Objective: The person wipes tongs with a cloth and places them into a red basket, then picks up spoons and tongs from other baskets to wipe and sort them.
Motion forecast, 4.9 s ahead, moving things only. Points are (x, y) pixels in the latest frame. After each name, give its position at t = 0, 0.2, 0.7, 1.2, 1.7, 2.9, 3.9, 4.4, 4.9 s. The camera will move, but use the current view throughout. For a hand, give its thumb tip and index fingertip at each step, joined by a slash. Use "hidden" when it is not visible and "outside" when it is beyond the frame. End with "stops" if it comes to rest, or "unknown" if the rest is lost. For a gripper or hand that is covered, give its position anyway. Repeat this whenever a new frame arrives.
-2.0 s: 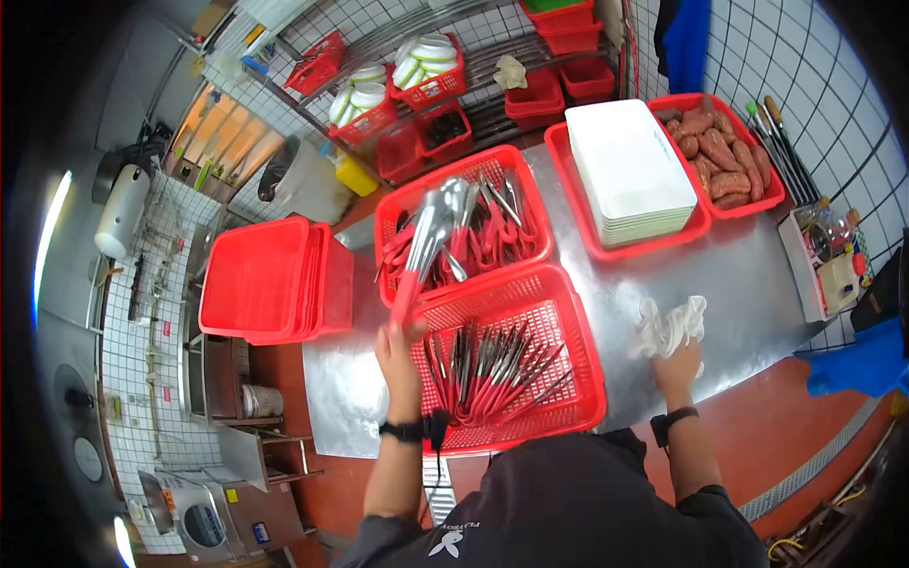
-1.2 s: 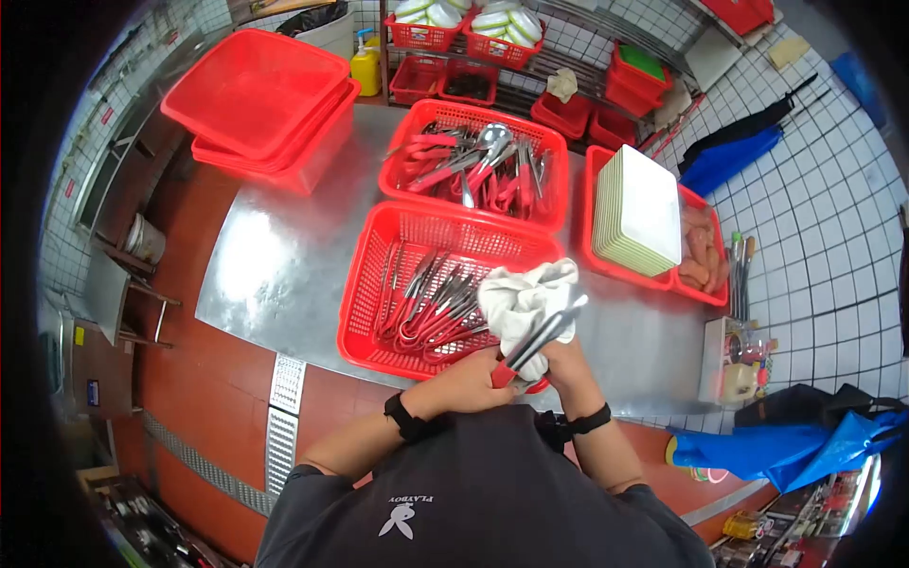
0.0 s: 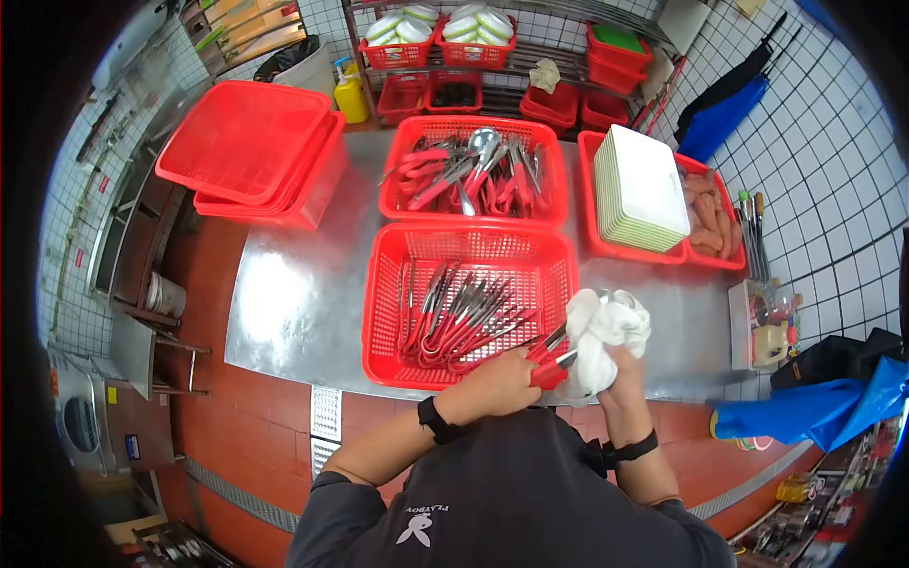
white cloth: (606, 332) (647, 332) (633, 362) (634, 358) (634, 357) (633, 358) stops
red-handled metal tongs: (557, 358) (549, 361) (503, 347) (510, 345) (511, 349) (508, 348) hidden hidden hidden
red-handled metal tongs: hidden hidden hidden hidden hidden hidden hidden (536, 177) (544, 141)
left hand: (533, 388)/(534, 379) (511, 397)/(517, 384) (479, 378)/(469, 364) (491, 370)/(482, 363) (488, 371)/(479, 357) (478, 371)/(486, 344) (525, 267)/(518, 256) (546, 216)/(540, 203) (527, 153)/(518, 159)
right hand: (605, 337)/(609, 307) (660, 330)/(649, 315) (622, 362)/(635, 352) (627, 355)/(632, 355) (630, 357)/(632, 354) (619, 361)/(634, 352) (613, 362)/(634, 355) (612, 369)/(631, 361) (610, 369)/(629, 358)

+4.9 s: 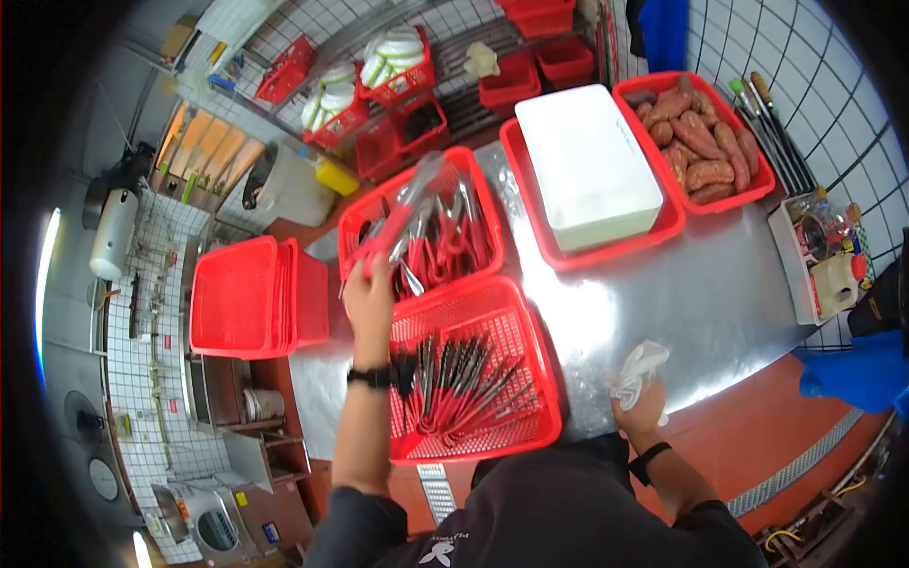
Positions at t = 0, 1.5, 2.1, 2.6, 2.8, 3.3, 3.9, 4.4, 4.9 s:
white cloth: (638, 372) (542, 393) (499, 440) (623, 382) (604, 383) (610, 378) (614, 373) (610, 360) (615, 351)
red-handled metal tongs: (398, 222) (468, 445) (478, 439) (398, 405) (394, 398) (406, 394) (412, 393) hidden hidden
left hand: (379, 256)/(385, 257) (450, 486)/(452, 473) (460, 475)/(463, 462) (405, 442)/(399, 440) (405, 431)/(399, 433) (416, 422)/(410, 419) (417, 424)/(413, 423) (388, 293)/(378, 284) (381, 294)/(370, 284)
right hand: (620, 395)/(639, 378) (534, 404)/(542, 372) (493, 443)/(502, 403) (613, 389)/(625, 365) (583, 400)/(605, 384) (592, 399)/(610, 386) (595, 400)/(615, 386) (598, 392)/(611, 372) (598, 383)/(616, 367)

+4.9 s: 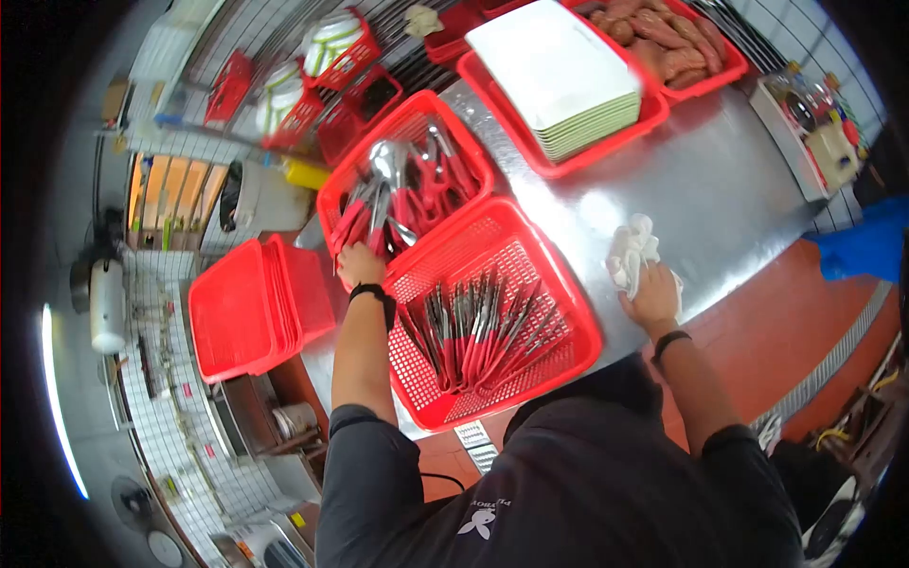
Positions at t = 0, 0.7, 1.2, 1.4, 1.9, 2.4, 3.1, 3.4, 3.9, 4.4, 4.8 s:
white cloth: (633, 253) (631, 255) (517, 270) (504, 317) (674, 233) (537, 353) (691, 287) (680, 274) stops
red-handled metal tongs: (376, 224) (372, 323) (456, 310) (510, 307) (477, 349) (522, 341) (468, 356) (474, 340) hidden hidden hidden
left hand: (375, 258)/(361, 250) (380, 362)/(376, 364) (452, 373)/(445, 357) (511, 385)/(515, 362) (468, 412)/(464, 394) (495, 401)/(490, 379) (458, 407)/(448, 396) (469, 379)/(458, 370) (483, 370)/(461, 352) (464, 371)/(456, 361) (474, 374)/(472, 364)
right hand: (625, 291)/(639, 270) (622, 290)/(638, 267) (545, 272)/(516, 265) (506, 294)/(483, 300) (727, 211)/(683, 178) (527, 346)/(519, 327) (669, 292)/(684, 273) (663, 299)/(684, 284) stops

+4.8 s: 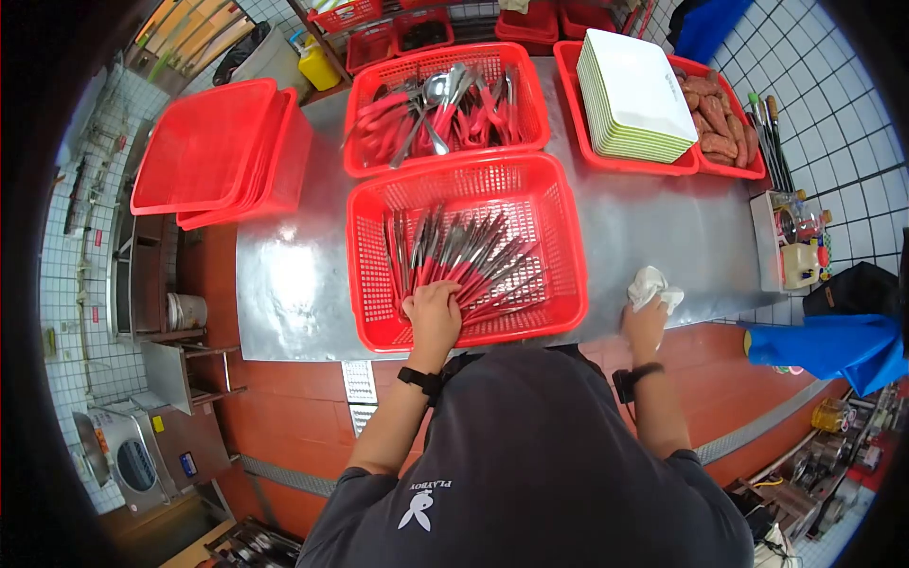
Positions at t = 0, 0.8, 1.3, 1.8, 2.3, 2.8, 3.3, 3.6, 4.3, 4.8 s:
white cloth: (652, 290) (653, 291) (650, 289) (647, 275) (659, 226) (576, 359) (619, 399) (649, 348) (685, 213) (630, 262)
large metal serving spoon: (422, 118) (422, 118) (422, 118) (411, 112) (498, 229) (582, 390) (588, 440) (616, 384) (474, 293) (398, 280)
left hand: (454, 300)/(456, 289) (460, 303)/(458, 279) (432, 160)/(427, 142) (402, 138)/(383, 146) (505, 269)/(507, 286) (566, 430)/(562, 438) (554, 483)/(550, 494) (589, 430)/(580, 443) (468, 373)/(458, 384) (403, 329)/(399, 338)
right hand: (631, 307)/(654, 297) (631, 307)/(654, 299) (633, 310)/(650, 295) (637, 298)/(651, 279) (686, 230)/(659, 219) (593, 332)/(577, 324) (643, 390)/(626, 367) (691, 313)/(652, 299) (693, 214)/(681, 203) (622, 286)/(638, 273)

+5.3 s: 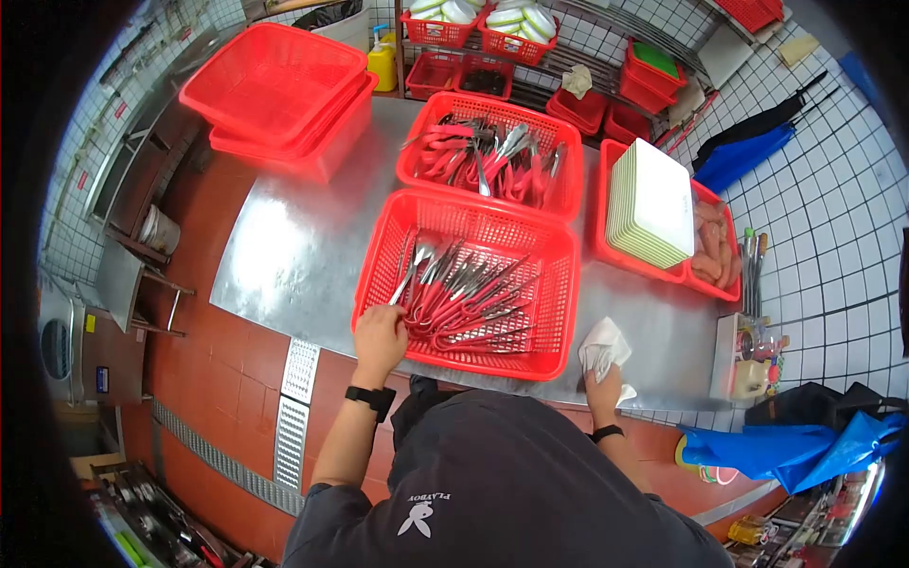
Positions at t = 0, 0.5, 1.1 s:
left hand: (399, 319)/(399, 312) (401, 323)/(403, 316) (542, 197)/(543, 185)

